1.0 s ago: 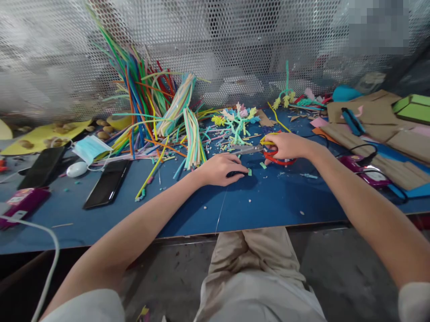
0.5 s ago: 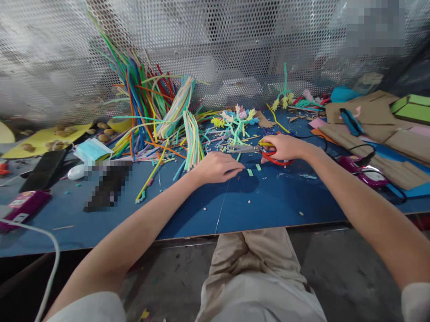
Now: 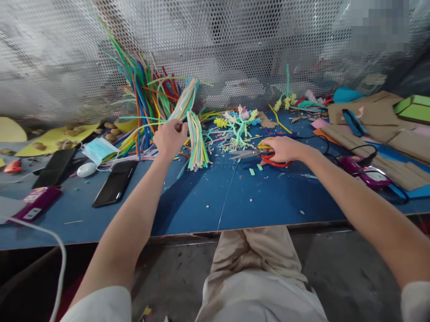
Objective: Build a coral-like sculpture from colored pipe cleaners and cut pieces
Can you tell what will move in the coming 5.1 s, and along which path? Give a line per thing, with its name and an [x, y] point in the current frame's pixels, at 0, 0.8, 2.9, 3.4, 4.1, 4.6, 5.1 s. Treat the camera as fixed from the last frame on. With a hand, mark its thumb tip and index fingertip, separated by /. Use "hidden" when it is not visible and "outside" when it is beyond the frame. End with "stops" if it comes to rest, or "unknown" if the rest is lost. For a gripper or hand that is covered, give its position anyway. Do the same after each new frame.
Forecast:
scissors with red and yellow handles: [261, 153] [260, 143] [273, 131] [272, 132] [281, 127] [273, 127] [269, 130]
long mint green pipe cleaner: hidden hidden hidden [175, 134] [172, 59] [240, 103] [242, 101]
left hand: [185, 125]/[184, 128] [192, 139]/[190, 142] unknown
right hand: [261, 164]/[262, 152] [254, 157]/[263, 152] [269, 135]/[275, 146] [269, 136]/[274, 147] [276, 129]/[272, 141] [265, 134]/[264, 138] [257, 142]/[264, 144]

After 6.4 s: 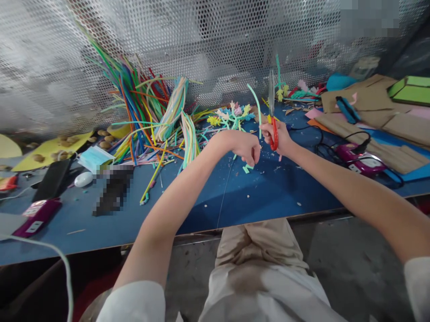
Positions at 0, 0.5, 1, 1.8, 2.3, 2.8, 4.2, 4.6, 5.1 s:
scissors with red and yellow handles: [272, 118] [271, 118] [265, 123] [254, 134] [255, 136] [255, 135] [245, 155] [244, 155] [253, 131]
long mint green pipe cleaner: [258, 106] [257, 106] [244, 104] [233, 87] [239, 84] [235, 100] [284, 89] [264, 97] [276, 151]
short mint green pipe cleaner piece: [250, 165] [249, 162] [239, 155] [241, 157] [241, 156] [239, 156] [224, 147] [223, 148] hidden
left hand: [249, 166]/[253, 167] [245, 166]/[249, 166] [242, 155]/[242, 156] [241, 157]/[242, 154] [242, 157]/[242, 156] [241, 156]/[240, 158] [224, 147]/[223, 152] [225, 147]/[223, 153] [241, 157]/[238, 158]
right hand: [257, 122]/[265, 131] [256, 124]/[264, 132] [248, 134]/[255, 138] [238, 149]/[243, 150] [239, 150]/[242, 151] [237, 149]/[242, 149] [235, 167]/[244, 161] [236, 166]/[247, 159] [242, 142]/[254, 141]

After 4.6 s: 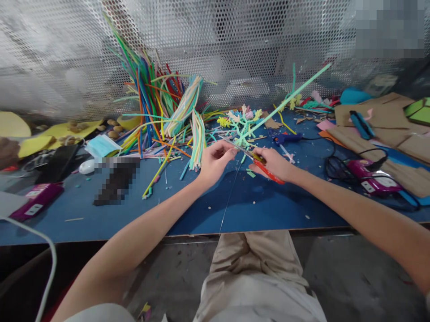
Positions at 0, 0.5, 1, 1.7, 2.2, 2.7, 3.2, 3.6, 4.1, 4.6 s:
scissors with red and yellow handles: [255, 159] [267, 136] [265, 138] [263, 141] [262, 142] [263, 140] [269, 137] [264, 139] [267, 138] [268, 138]
long mint green pipe cleaner: [286, 102] [290, 158] [276, 156] [283, 155] [283, 155] [267, 141] [284, 118] [284, 108] [275, 105] [276, 105]
left hand: [238, 149]/[235, 155] [252, 161]/[249, 161] [236, 156]/[237, 152] [235, 155]/[236, 154] [240, 153]/[240, 150] [230, 144]/[230, 147] [243, 153]/[242, 157] [246, 157]/[244, 161] [241, 171]/[239, 165] [250, 173]/[246, 172]
right hand: [246, 169]/[258, 163] [255, 145]/[266, 146] [252, 145]/[262, 149] [250, 148]/[259, 150] [249, 149]/[259, 150] [250, 149]/[259, 150] [253, 146]/[259, 142] stops

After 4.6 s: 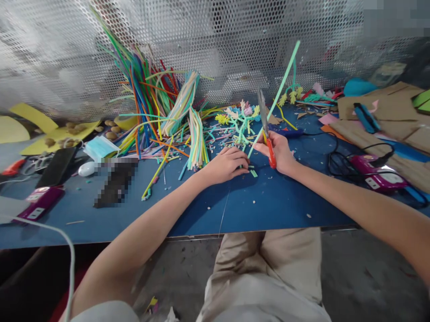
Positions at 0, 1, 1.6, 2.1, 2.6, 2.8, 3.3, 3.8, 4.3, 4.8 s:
long mint green pipe cleaner: [275, 100] [282, 107] [281, 107] [279, 106] [280, 106] [277, 109] [277, 98] [269, 101] [270, 96] [269, 97]
left hand: [249, 172]/[246, 170] [249, 163]/[247, 164] [241, 151]/[242, 152] [238, 157]/[240, 156] [243, 152]/[241, 155] [247, 151]/[243, 154] [253, 160]/[250, 161] [251, 157]/[252, 161] [254, 163]/[252, 161] [252, 161]/[251, 161]
right hand: [252, 147]/[259, 143] [257, 138]/[265, 140] [256, 140]/[264, 141] [255, 142]/[263, 140] [256, 142]/[263, 140] [254, 145]/[261, 143] [250, 152]/[257, 146] stops

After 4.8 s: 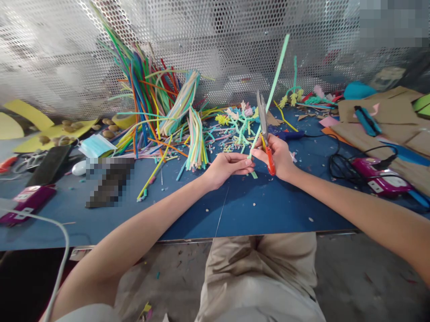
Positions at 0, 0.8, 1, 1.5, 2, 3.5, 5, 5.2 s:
scissors with red and yellow handles: [265, 140] [265, 139] [262, 142] [257, 156] [255, 160] [252, 156] [274, 146] [274, 146]
long mint green pipe cleaner: [271, 97] [160, 91] [232, 57] [293, 103] [303, 95] [282, 155] [258, 149] [258, 148]
left hand: [253, 162]/[252, 162] [233, 138]/[233, 141] [231, 139]/[233, 143] [238, 149]/[236, 153] [240, 152]/[234, 157] [239, 148]/[233, 157] [249, 166]/[251, 167] [247, 163]/[249, 164]
right hand: [250, 154]/[258, 149] [253, 151]/[266, 145] [252, 157]/[267, 148] [250, 170]/[256, 164] [246, 174]/[256, 165] [245, 169]/[257, 159] [281, 149]/[279, 143] [279, 151]/[277, 142]

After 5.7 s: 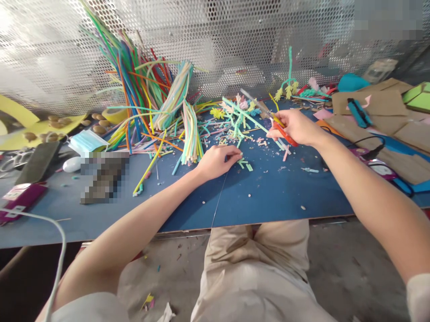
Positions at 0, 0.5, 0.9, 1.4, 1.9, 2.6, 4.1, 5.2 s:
scissors with red and yellow handles: [273, 119] [270, 114] [270, 116] [272, 116] [332, 80] hidden [251, 150] [251, 150]
long mint green pipe cleaner: [250, 118] [266, 108] [271, 107] [272, 106] [275, 117] [214, 95] [264, 86] [266, 90]
left hand: [241, 156]/[241, 158] [241, 149]/[243, 153] [244, 154]/[245, 155] [245, 155]/[246, 157] [246, 158]/[244, 161] [227, 132]/[230, 134] [234, 142]/[233, 146] [233, 142]/[232, 146]
right hand: [263, 138]/[274, 131] [249, 139]/[258, 134] [248, 137]/[258, 135] [248, 137]/[259, 133] [290, 90]/[303, 99] unknown

